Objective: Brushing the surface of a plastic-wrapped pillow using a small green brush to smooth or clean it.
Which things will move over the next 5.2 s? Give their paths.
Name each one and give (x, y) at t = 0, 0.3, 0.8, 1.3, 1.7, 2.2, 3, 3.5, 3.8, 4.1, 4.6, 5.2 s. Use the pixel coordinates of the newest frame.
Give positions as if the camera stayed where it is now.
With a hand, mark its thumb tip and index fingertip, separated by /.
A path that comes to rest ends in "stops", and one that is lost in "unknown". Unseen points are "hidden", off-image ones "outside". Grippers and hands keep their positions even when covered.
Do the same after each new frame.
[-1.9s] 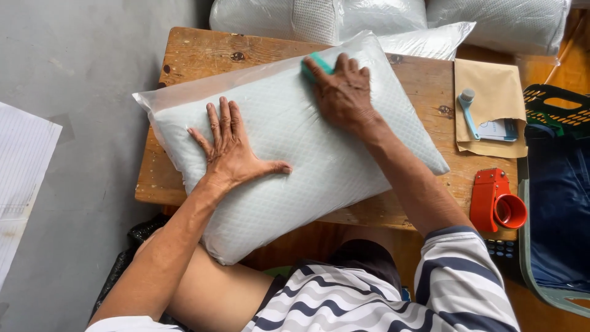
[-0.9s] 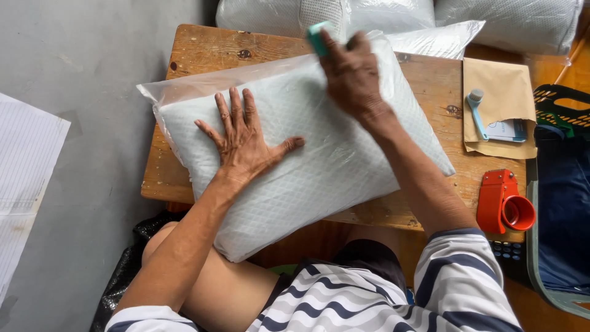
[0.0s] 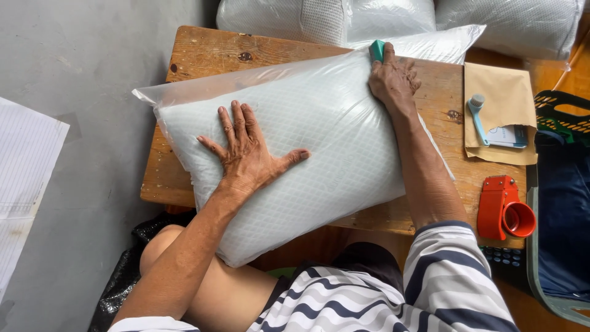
small green brush: (377, 53) (393, 50) (249, 91) (330, 49) (303, 67) (319, 59) (417, 105) (456, 120) (386, 53) (308, 69) (326, 46) (240, 89)
plastic-wrapped white pillow: (295, 152) (296, 153) (304, 151) (296, 152) (309, 153) (301, 154) (310, 149) (312, 150) (299, 157) (294, 158) (298, 158) (301, 158)
left hand: (308, 152)/(241, 104) (312, 159)/(252, 92) (315, 172)/(251, 111) (317, 175)/(250, 114) (316, 177)/(248, 118) (318, 178)/(251, 121) (313, 171)/(247, 116) (314, 172)/(249, 116) (315, 172)/(247, 115) (317, 180)/(248, 122) (317, 178)/(247, 122) (318, 183)/(252, 128)
right hand: (378, 58)/(389, 42) (391, 57)/(408, 40) (253, 103)/(238, 80) (334, 53)/(339, 59) (305, 68)/(295, 69) (319, 76)/(308, 47) (431, 120)/(418, 97) (466, 128)/(464, 103) (388, 58)/(395, 56) (313, 84)/(317, 65) (331, 46)/(331, 47) (247, 101)/(257, 93)

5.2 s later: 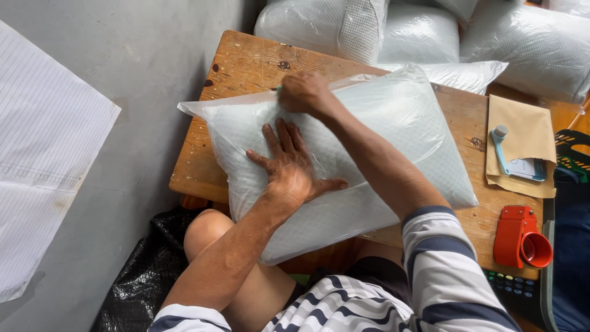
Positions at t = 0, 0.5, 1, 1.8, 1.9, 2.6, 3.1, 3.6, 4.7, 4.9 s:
small green brush: (279, 90) (351, 49) (385, 76) (339, 67) (423, 48) (471, 182) (462, 200) (435, 208) (485, 165) (458, 155)
plastic-wrapped white pillow: (336, 161) (331, 162) (336, 164) (333, 161) (333, 163) (340, 158) (347, 158) (352, 161) (342, 156) (339, 155)
left hand: (351, 187)/(290, 128) (350, 182)/(288, 122) (350, 182)/(289, 123) (350, 183)/(288, 125) (349, 183)/(287, 125) (349, 184)/(287, 124) (352, 177)/(290, 121) (355, 176)/(292, 120) (342, 155)/(286, 116) (337, 150)/(285, 115)
right hand: (285, 102)/(294, 96) (357, 56)/(365, 36) (391, 72)/(384, 76) (344, 81)/(347, 61) (418, 62)/(431, 48) (478, 195)/(470, 168) (446, 208)/(472, 202) (426, 222)/(445, 205) (486, 176)/(494, 166) (455, 170)/(468, 154)

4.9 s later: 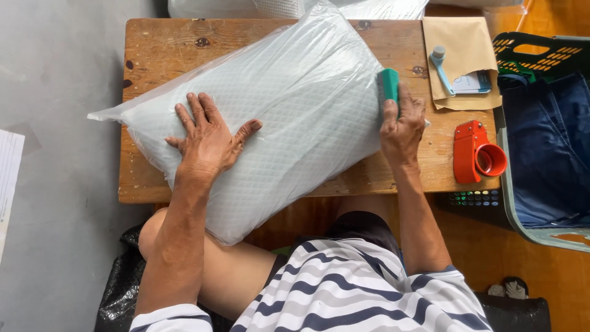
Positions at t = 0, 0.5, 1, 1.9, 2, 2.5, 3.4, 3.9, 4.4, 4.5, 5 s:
small green brush: (389, 88) (273, 164) (381, 57) (385, 29) (374, 29) (227, 128) (272, 40) (300, 8) (292, 3) (295, 15) (225, 95)
plastic-wrapped white pillow: (267, 122) (269, 121) (267, 129) (271, 128) (268, 126) (273, 122) (263, 135) (262, 139) (256, 139) (259, 136) (270, 132)
left hand: (259, 118)/(201, 96) (234, 109)/(177, 94) (201, 132)/(135, 137) (277, 155)/(229, 115) (284, 158)/(225, 119) (284, 168)/(212, 137) (294, 175)/(216, 142) (296, 173)/(214, 144) (296, 178)/(218, 145) (298, 178)/(219, 143) (281, 173)/(213, 141)
right hand: (389, 104)/(399, 84) (288, 185)/(278, 158) (391, 61)/(385, 68) (392, 34)/(385, 41) (384, 30)/(385, 49) (235, 146)/(224, 118) (278, 49)/(281, 40) (308, 14)/(317, 19) (296, 17)/(306, 7) (301, 29)/(310, 23) (242, 110)/(230, 80)

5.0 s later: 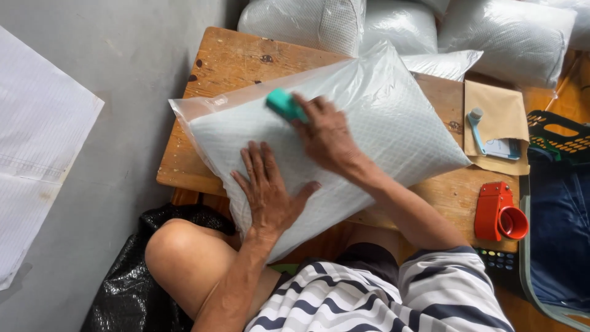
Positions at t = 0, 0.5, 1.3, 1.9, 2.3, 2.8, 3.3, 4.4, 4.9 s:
small green brush: (287, 106) (290, 188) (380, 115) (451, 112) (341, 205) (395, 140) (411, 117) (363, 167) (364, 98)
plastic-wrapped white pillow: (318, 148) (330, 145) (344, 112) (344, 116) (341, 115) (340, 117) (340, 117) (348, 125) (344, 131)
left hand: (318, 187)/(265, 144) (264, 174)/(237, 146) (309, 147)/(267, 138) (321, 165)/(284, 162) (323, 167)/(293, 161) (314, 169)/(292, 166) (309, 173)/(315, 173) (316, 178)/(297, 175) (304, 177)/(304, 172)
right hand: (297, 123)/(295, 95) (292, 214)/(295, 182) (383, 129)/(392, 106) (440, 121)/(457, 112) (337, 218)/(346, 198) (389, 154)/(404, 137) (411, 131)/(436, 111) (375, 183)/(369, 157) (368, 113)/(371, 90)

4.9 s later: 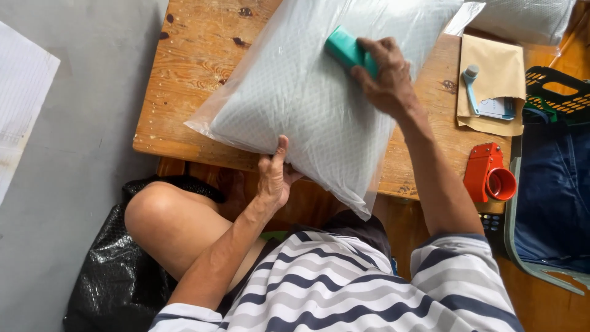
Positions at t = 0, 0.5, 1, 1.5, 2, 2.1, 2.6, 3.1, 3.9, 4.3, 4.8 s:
small green brush: (350, 52) (308, 180) (395, 2) (289, 140) (302, 124) (329, 58) (248, 154) (255, 123) (242, 118) (257, 157) (404, 189)
plastic-wrapped white pillow: (327, 88) (325, 79) (335, 90) (338, 78) (337, 85) (336, 85) (333, 80) (335, 82) (336, 82) (337, 84) (347, 85)
left hand: (284, 138)/(288, 135) (242, 117)/(261, 125) (289, 131)/(282, 145) (222, 129)/(262, 135) (236, 129)/(244, 134) (239, 132)/(248, 132) (210, 144)/(249, 125) (209, 136)/(234, 132) (219, 143)/(241, 134) (239, 131)/(249, 132) (257, 132)/(251, 131)
right hand: (355, 69)/(358, 42) (322, 187)/(309, 175) (399, 16)/outside (297, 155)/(290, 130) (309, 139)/(303, 111) (335, 68)/(335, 47) (261, 166)/(247, 149) (270, 142)/(254, 122) (248, 123)/(256, 123) (278, 165)/(258, 159) (415, 204)/(412, 176)

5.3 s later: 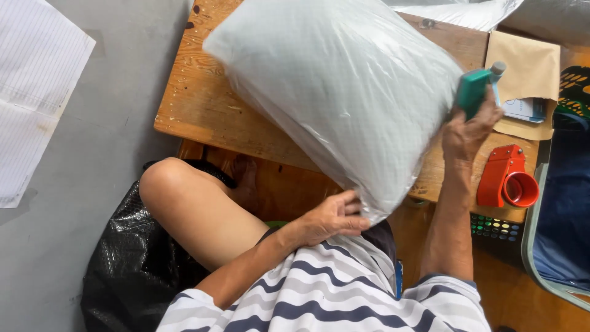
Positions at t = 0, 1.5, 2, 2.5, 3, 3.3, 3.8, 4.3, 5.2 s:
small green brush: (473, 92) (450, 111) (468, 116) (452, 116) (468, 122) (454, 47) outside (461, 102) (456, 160)
plastic-wrapped white pillow: (341, 92) (344, 75) (345, 76) (340, 76) (360, 69) (362, 66) (356, 61) (350, 64) (342, 78)
left hand: (367, 225)/(374, 194) (312, 115)/(291, 65) (310, 119)/(290, 68) (309, 122)/(290, 71) (346, 96)/(325, 34) (340, 109)/(324, 44) (336, 108)/(315, 44) (336, 104)/(314, 43) (366, 138)/(380, 83)
right hand: (466, 114)/(490, 84) (435, 120)/(467, 103) (463, 126)/(473, 116) (449, 127)/(455, 111) (464, 132)/(480, 111) (452, 58)/(461, 37) outside (469, 106)/(458, 99) (445, 163)/(481, 156)

